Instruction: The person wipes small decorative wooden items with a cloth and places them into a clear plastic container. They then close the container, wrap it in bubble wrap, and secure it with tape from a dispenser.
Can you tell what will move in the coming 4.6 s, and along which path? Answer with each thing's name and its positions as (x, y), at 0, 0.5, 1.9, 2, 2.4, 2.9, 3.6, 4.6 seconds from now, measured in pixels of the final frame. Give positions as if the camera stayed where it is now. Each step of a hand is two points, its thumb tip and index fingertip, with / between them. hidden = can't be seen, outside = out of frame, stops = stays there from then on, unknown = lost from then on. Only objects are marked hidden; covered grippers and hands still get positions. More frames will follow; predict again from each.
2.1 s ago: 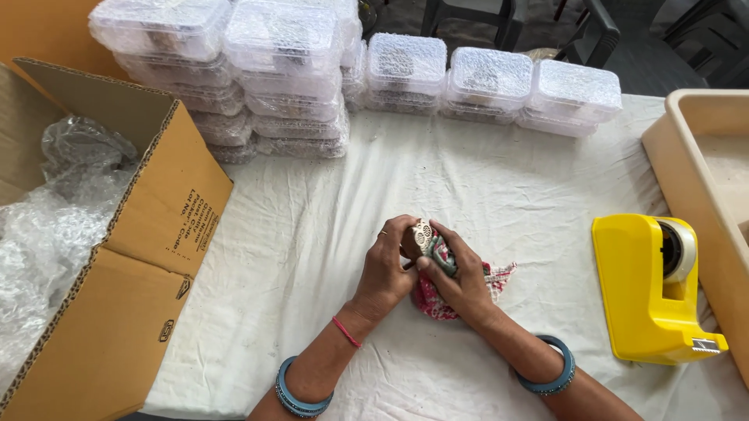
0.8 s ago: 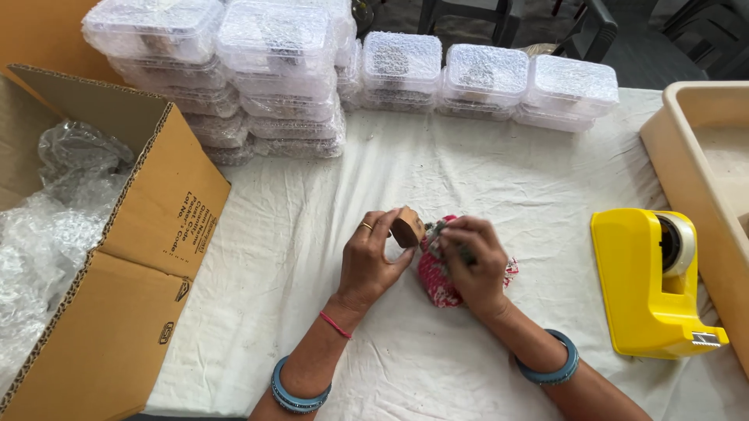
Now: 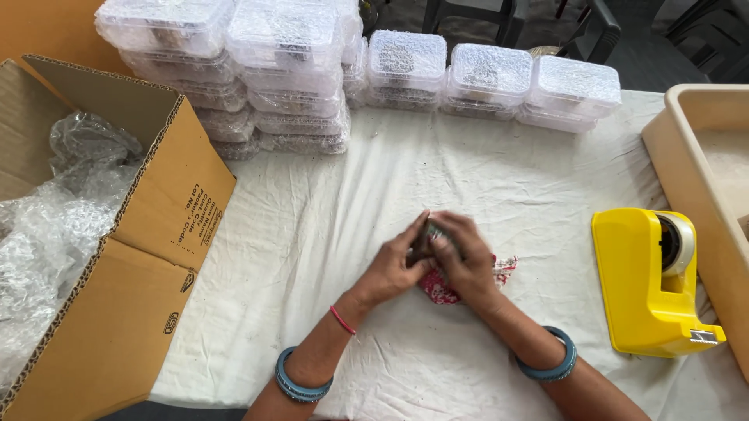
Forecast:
owl-shaped carved wooden block: (420, 241) (426, 236) (394, 227) (386, 226) (382, 225) (419, 216) stops
paisley-shaped carved wooden block: outside outside outside outside outside (475, 260) (441, 243) (399, 234)
red and green patterned cloth: (448, 271) (460, 266) (630, 280) (630, 280) (630, 280) (630, 280) (550, 272) (454, 240)
left hand: (432, 259)/(425, 215) (419, 246)/(426, 220) (387, 221)/(387, 214) (376, 221)/(376, 210) (386, 235)/(376, 210) (412, 225)/(401, 200) (427, 222)/(452, 237) (373, 206)/(412, 218)
right hand: (444, 233)/(440, 215) (455, 227)/(454, 215) outside outside (705, 233)/(728, 220) (452, 269)/(466, 254) (536, 295)/(533, 263) (465, 240)/(467, 221)

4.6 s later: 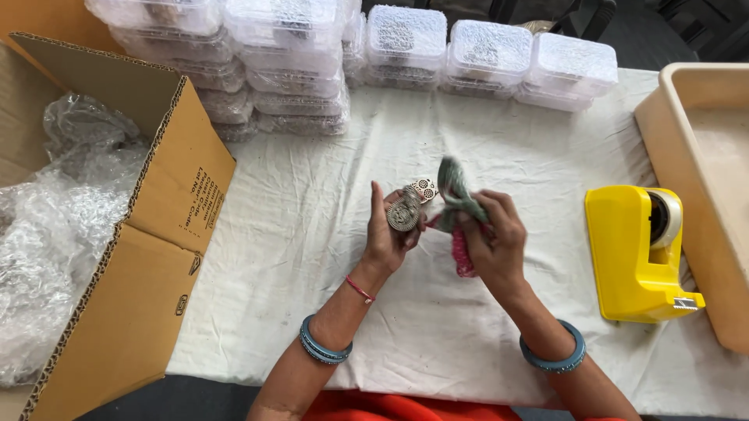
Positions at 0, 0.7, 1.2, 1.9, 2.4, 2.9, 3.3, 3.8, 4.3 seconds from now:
paisley-shaped carved wooden block: (404, 212) (435, 207) hidden hidden hidden (430, 220) (450, 221) (447, 212) (449, 213)
red and green patterned cloth: (461, 216) (467, 242) (435, 230) (463, 237) (451, 229) (452, 254) (464, 249) (472, 248) (464, 230)
left hand: (374, 184)/(414, 196) (416, 197)/(437, 204) (401, 203)/(430, 206) (452, 239)/(446, 211) (449, 232)/(446, 189) (435, 219)/(417, 186) (425, 216)/(436, 198) (441, 221)/(438, 189) (448, 235)/(443, 205)
right hand: (466, 217)/(469, 198) (445, 245)/(453, 226) (420, 255)/(419, 226) (464, 228)/(459, 208) (452, 240)/(453, 207) (441, 246)/(449, 240) (440, 246)/(454, 216) (462, 226)/(468, 219) (460, 234)/(460, 208)

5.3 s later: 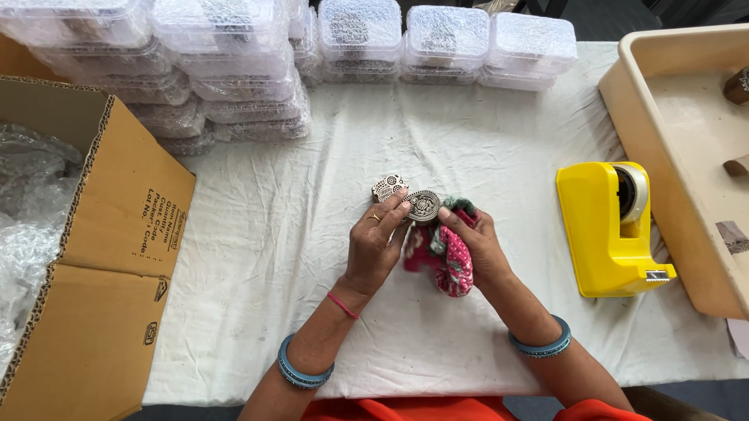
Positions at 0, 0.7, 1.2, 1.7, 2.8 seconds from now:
owl-shaped carved wooden block: (390, 188) (390, 188) (394, 194) (411, 191) (405, 205)
paisley-shaped carved wooden block: (423, 206) (422, 213) (433, 193) (435, 190) (454, 204)
red and green patterned cloth: (448, 248) (532, 210) stops
left hand: (409, 224)/(409, 205) (408, 222)/(410, 202) (399, 212)/(385, 184) (412, 216)/(398, 187) outside
right hand: (444, 211)/(435, 214) (420, 236)/(425, 189) (428, 215)/(448, 196) (433, 213)/(445, 195) (453, 222)/(471, 198)

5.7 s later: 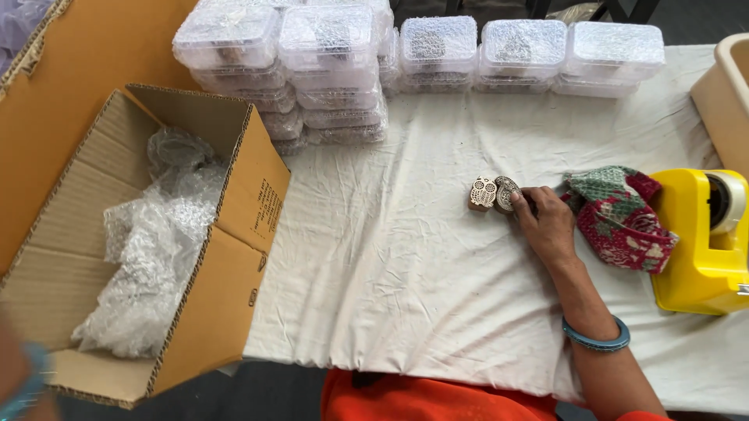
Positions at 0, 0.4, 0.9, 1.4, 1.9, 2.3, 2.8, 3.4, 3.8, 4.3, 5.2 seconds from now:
red and green patterned cloth: (618, 216) (618, 216) (618, 216) (612, 201) (446, 213) (440, 219) (440, 166) (413, 192) (452, 172) (425, 212) (434, 228)
clear plastic container with hinged lid: hidden (427, 232) (408, 239) (421, 219) (414, 200) (405, 202) (420, 216) (425, 211) (426, 225) (434, 221) (408, 201)
left hand: (195, 100)/(192, 83) (416, 283)/(424, 282) (366, 276)/(345, 264) (389, 200)/(395, 199) (375, 191)/(391, 183) (364, 188)/(384, 188) (385, 188)/(405, 182) (384, 188)/(405, 180) (386, 189)/(407, 179) (393, 191)/(411, 176) (359, 188)/(385, 182)
right hand: (513, 195)/(521, 192) (505, 202)/(514, 193) (645, 234)/(673, 209) (587, 219)/(600, 183) (438, 226)/(428, 211) (442, 240)/(435, 228) (443, 191)/(435, 170) (406, 212)/(394, 188) (455, 197)/(451, 183) (422, 229)/(423, 216) (406, 260)/(389, 240)

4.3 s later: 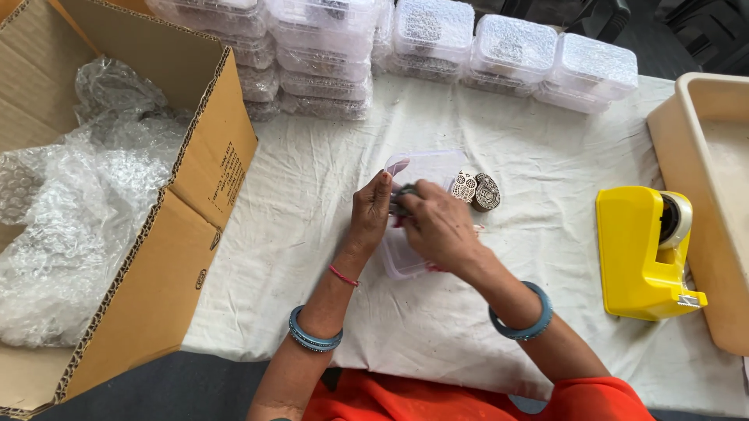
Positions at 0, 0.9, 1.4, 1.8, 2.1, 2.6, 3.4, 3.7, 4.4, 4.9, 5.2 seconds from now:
red and green patterned cloth: (410, 201) (416, 218) (436, 222) (426, 216) (424, 207) (477, 218) (400, 226) (392, 223) (389, 191) (407, 194) (417, 183)
clear plastic container with hinged lid: (421, 210) (400, 187) (412, 194) (403, 194) (400, 191) (369, 173) (362, 180) (360, 181) (363, 155) (381, 157) (383, 154)
left hand: (384, 174)/(402, 162) (350, 166)/(375, 163) (367, 177)/(385, 169) (358, 173)/(378, 171) (361, 176)/(377, 176) (307, 167)/(334, 161) (351, 168)/(376, 158) (352, 172)/(380, 156) (373, 173)/(394, 153) (381, 186)/(396, 173) (387, 205)/(399, 177)
right hand: (407, 218)/(409, 205) (387, 248)/(372, 226) (404, 250)/(396, 240) (415, 245)/(402, 223) (418, 233)/(421, 205) (501, 215)/(493, 199) (404, 228)/(411, 214) (391, 242)/(392, 214) (389, 216)/(395, 179) (399, 204)/(410, 174) (406, 191)/(423, 164)

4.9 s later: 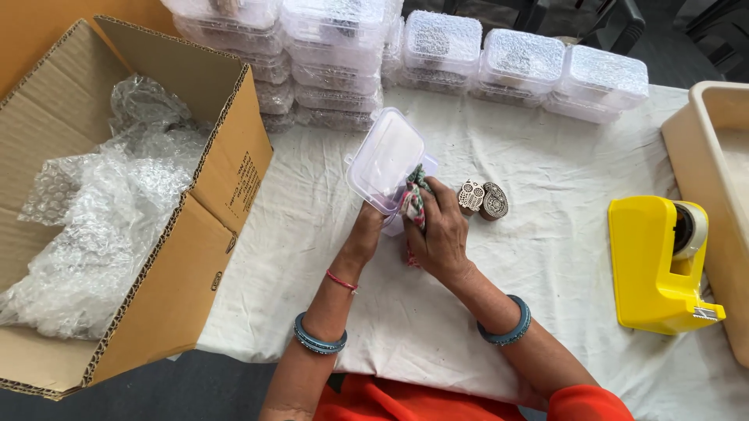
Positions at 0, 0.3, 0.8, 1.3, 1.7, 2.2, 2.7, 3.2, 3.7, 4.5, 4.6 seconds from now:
red and green patterned cloth: (414, 202) (424, 192) (429, 185) (402, 197) (441, 142) (443, 155) (404, 221) (453, 190) (453, 197) (486, 241) (471, 250)
clear plastic container with hinged lid: (391, 167) (392, 164) (385, 169) (379, 170) (381, 172) (381, 172) (350, 168) (400, 166) (428, 157) (394, 188) (385, 177)
left hand: (391, 195)/(406, 183) (396, 214)/(408, 187) (387, 186)/(409, 180) (350, 177)/(383, 161) (357, 179)/(392, 168) (359, 181)/(392, 173) (322, 175)/(346, 143) (413, 198)/(411, 169) (426, 219)/(431, 192) (425, 230)/(429, 182) (417, 221)/(421, 179)
right hand: (408, 213)/(418, 184) (415, 201)/(431, 173) (419, 197)/(433, 171) (403, 220)/(407, 195) (435, 154)/(441, 137) (437, 148)/(440, 140) (401, 238)/(405, 203) (440, 199)/(448, 171) (404, 208)/(406, 182) (481, 218)/(488, 208) (463, 234)/(477, 216)

